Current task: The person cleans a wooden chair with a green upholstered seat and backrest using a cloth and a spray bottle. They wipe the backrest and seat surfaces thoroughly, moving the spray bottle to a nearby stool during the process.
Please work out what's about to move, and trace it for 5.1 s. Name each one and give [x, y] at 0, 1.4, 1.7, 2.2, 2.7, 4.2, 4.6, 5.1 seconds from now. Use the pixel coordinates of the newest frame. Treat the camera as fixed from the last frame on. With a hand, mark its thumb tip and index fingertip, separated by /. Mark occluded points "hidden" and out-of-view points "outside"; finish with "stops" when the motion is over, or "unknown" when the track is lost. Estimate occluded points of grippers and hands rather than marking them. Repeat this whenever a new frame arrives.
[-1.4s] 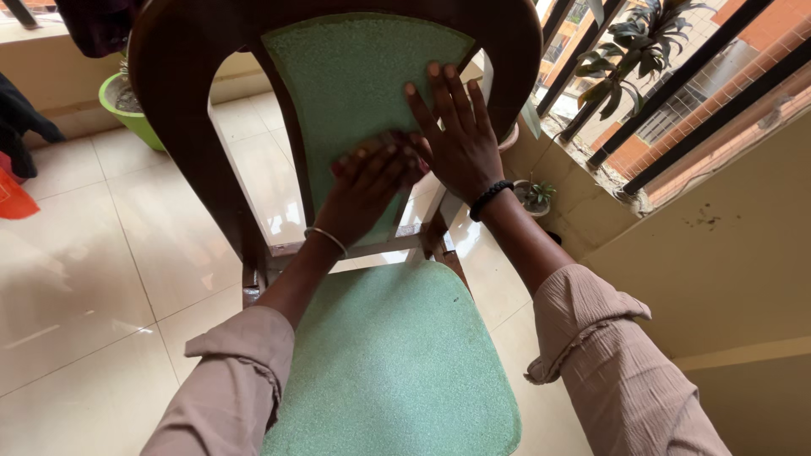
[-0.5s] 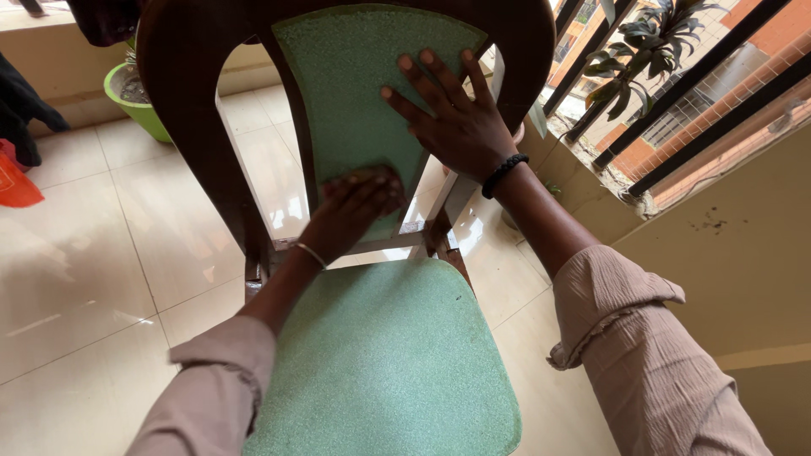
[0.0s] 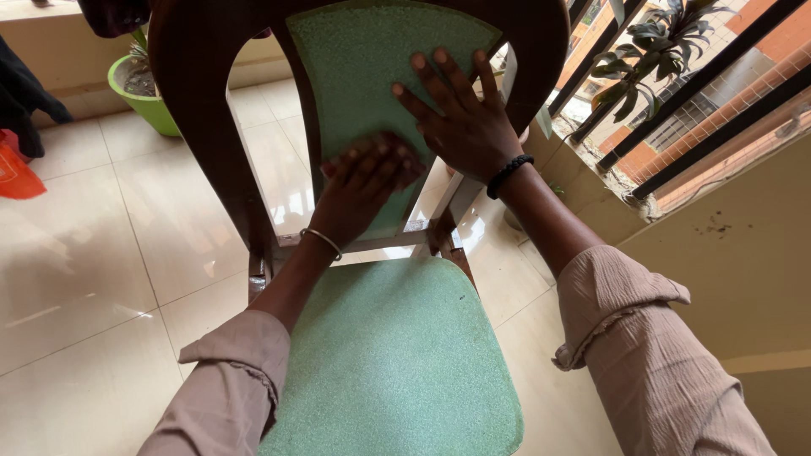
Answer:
pink plaid cloth: [373, 161] [355, 154] [372, 157] [356, 164] [385, 151] [362, 213] [344, 213] [353, 211]
left hand: [384, 193]/[403, 163] [379, 192]/[389, 160] [389, 190]/[406, 165] [371, 195]/[387, 172] [401, 184]/[417, 157] [363, 243]/[395, 225] [354, 246]/[380, 224] [374, 243]/[387, 223]
right hand: [420, 122]/[400, 91] [422, 122]/[401, 93] [426, 119]/[402, 90] [427, 119]/[407, 93] [417, 127]/[401, 92] [425, 115]/[397, 91] [430, 116]/[401, 95] [416, 171]/[390, 139]

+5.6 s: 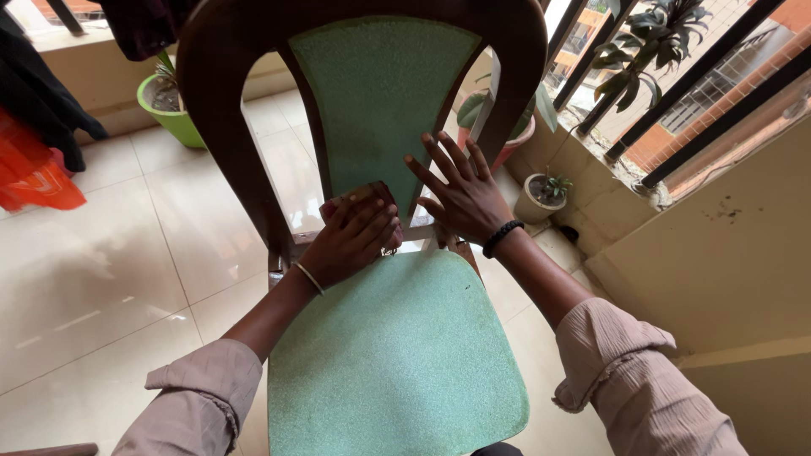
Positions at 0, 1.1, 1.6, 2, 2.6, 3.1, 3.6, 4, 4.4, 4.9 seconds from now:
pink plaid cloth: [362, 215] [367, 197] [367, 227] [337, 223] [280, 225] [251, 108] outside hidden hidden hidden
left hand: [385, 247]/[396, 222] [386, 235]/[406, 205] [396, 268]/[420, 223] [379, 284]/[413, 197] [360, 308]/[391, 172] [357, 210]/[390, 25] [390, 83]/outside unknown
right hand: [415, 205]/[406, 159] [423, 212]/[414, 162] [446, 252]/[431, 187] [452, 263]/[422, 176] [452, 274]/[424, 154] [476, 199]/[445, 83] [440, 141]/[389, 18] [312, 169]/[199, 28] [55, 308]/outside unknown

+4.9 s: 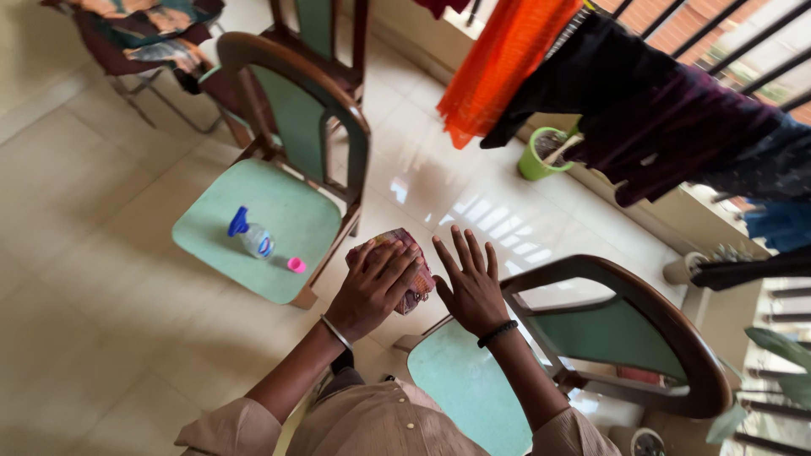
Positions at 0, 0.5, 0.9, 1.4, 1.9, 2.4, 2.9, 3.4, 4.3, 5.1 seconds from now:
pink plaid cloth: [392, 266] [298, 253] [250, 226] [194, 176] [134, 148] [72, 138] [30, 134] outside outside outside
left hand: [403, 284]/[418, 257] [315, 266]/[320, 238] [268, 238]/[267, 206] [210, 189]/[205, 155] [156, 159]/[147, 126] [100, 149]/[84, 116] [57, 143]/[40, 111] [14, 128]/[2, 96] outside outside
right hand: [436, 279]/[437, 238] [354, 256]/[348, 216] [315, 225]/[302, 185] [273, 177]/[254, 140] [228, 152]/[207, 115] [171, 146]/[148, 112] [139, 142]/[115, 111] [105, 134]/[80, 102] [33, 90]/[29, 51] [55, 71]/[64, 38]

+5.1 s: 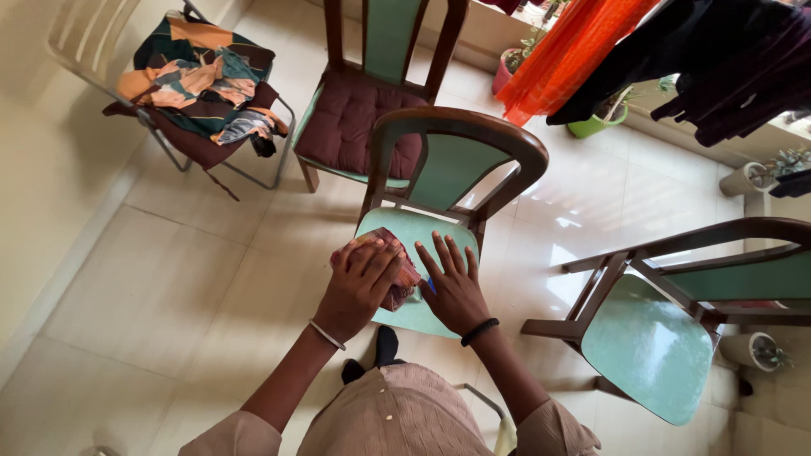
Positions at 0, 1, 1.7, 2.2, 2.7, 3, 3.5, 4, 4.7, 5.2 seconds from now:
pink plaid cloth: [378, 266] [391, 249] [403, 254] [408, 245] [409, 243] [408, 248] [409, 251] [416, 255] [439, 280] [487, 307]
clear spray bottle with blue nozzle: [419, 289] [419, 289] [419, 289] [422, 300] [422, 300] [420, 305] [418, 306] [429, 313] [462, 349] [481, 371]
left hand: [386, 282]/[398, 254] [398, 268]/[415, 244] [404, 274]/[424, 252] [408, 263]/[427, 244] [409, 261]/[427, 242] [406, 262]/[425, 246] [407, 266]/[427, 250] [413, 270]/[433, 254] [432, 297]/[459, 281] [478, 322]/[508, 311]
right hand: [421, 281]/[419, 244] [424, 281]/[435, 246] [428, 314]/[449, 287] [426, 294]/[442, 275] [429, 287]/[442, 278] [428, 290]/[443, 282] [425, 287]/[442, 281] [433, 292]/[451, 289] [480, 337]/[502, 334] [516, 368]/[539, 370]

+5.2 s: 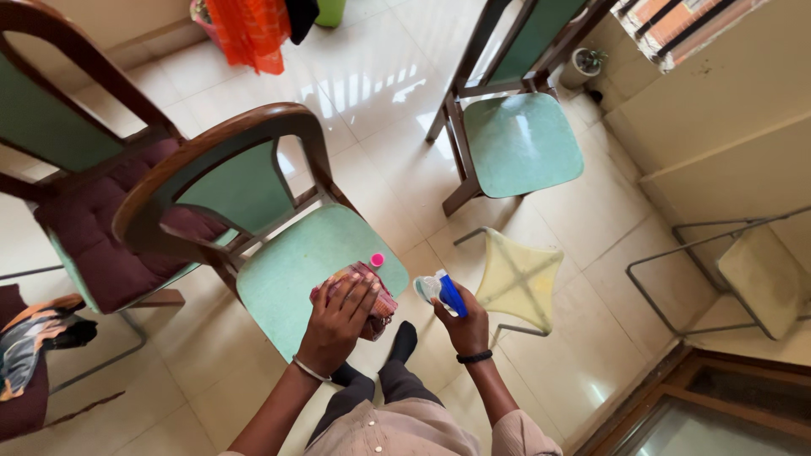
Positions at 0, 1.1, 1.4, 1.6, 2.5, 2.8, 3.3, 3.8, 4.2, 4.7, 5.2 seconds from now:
pink plaid cloth: [356, 298] [491, 257] [510, 242] [514, 234] [536, 211] [545, 204] [546, 206] [545, 208] [550, 203] [554, 196] [551, 193]
clear spray bottle with blue nozzle: [438, 291] [543, 281] [554, 275] [557, 269] [563, 257] [559, 251] [549, 251] [548, 252] [544, 255] [545, 246] [545, 246]
left hand: [363, 314]/[373, 283] [494, 275]/[511, 252] [510, 260]/[532, 238] [511, 250]/[535, 229] [527, 224]/[555, 213] [535, 216]/[562, 207] [537, 218]/[563, 210] [535, 219]/[561, 213] [541, 215]/[566, 207] [545, 207]/[571, 198] [541, 204]/[569, 192]
right hand: [433, 300]/[449, 280] [531, 286]/[550, 276] [544, 279]/[562, 271] [548, 271]/[566, 266] [561, 250]/[579, 252] [561, 246]/[577, 248] [553, 242]/[568, 244] [554, 243]/[571, 245] [548, 251]/[571, 253] [549, 256]/[569, 260] [557, 245]/[579, 242]

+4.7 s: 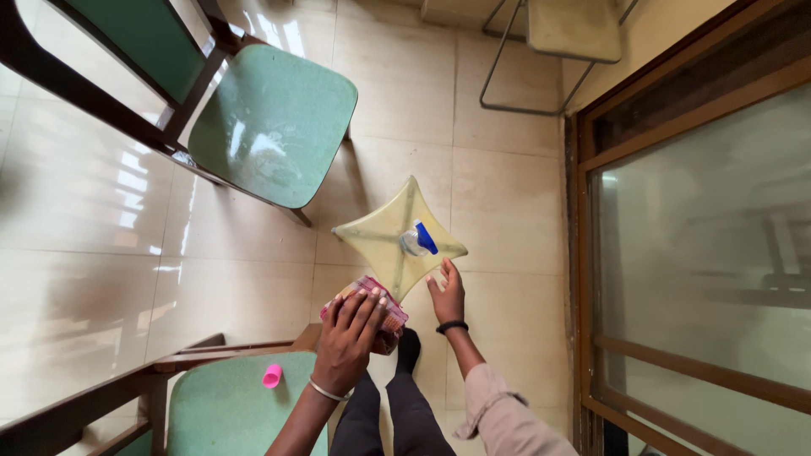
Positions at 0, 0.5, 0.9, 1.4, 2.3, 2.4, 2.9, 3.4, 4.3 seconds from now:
pink plaid cloth: [365, 312] [355, 332] [357, 340] [358, 342] [328, 385] [325, 395] [302, 439] outside outside
left hand: [369, 329]/[380, 297] [360, 349]/[370, 316] [361, 356]/[372, 324] [360, 365]/[371, 332] [341, 425]/[302, 390] [341, 435]/[299, 406] outside outside outside
right hand: [428, 277]/[446, 258] [421, 298]/[435, 271] [404, 318]/[415, 287] [392, 320]/[357, 321] [343, 379]/[335, 387] [338, 387]/[333, 395] [316, 438]/[305, 434] outside outside

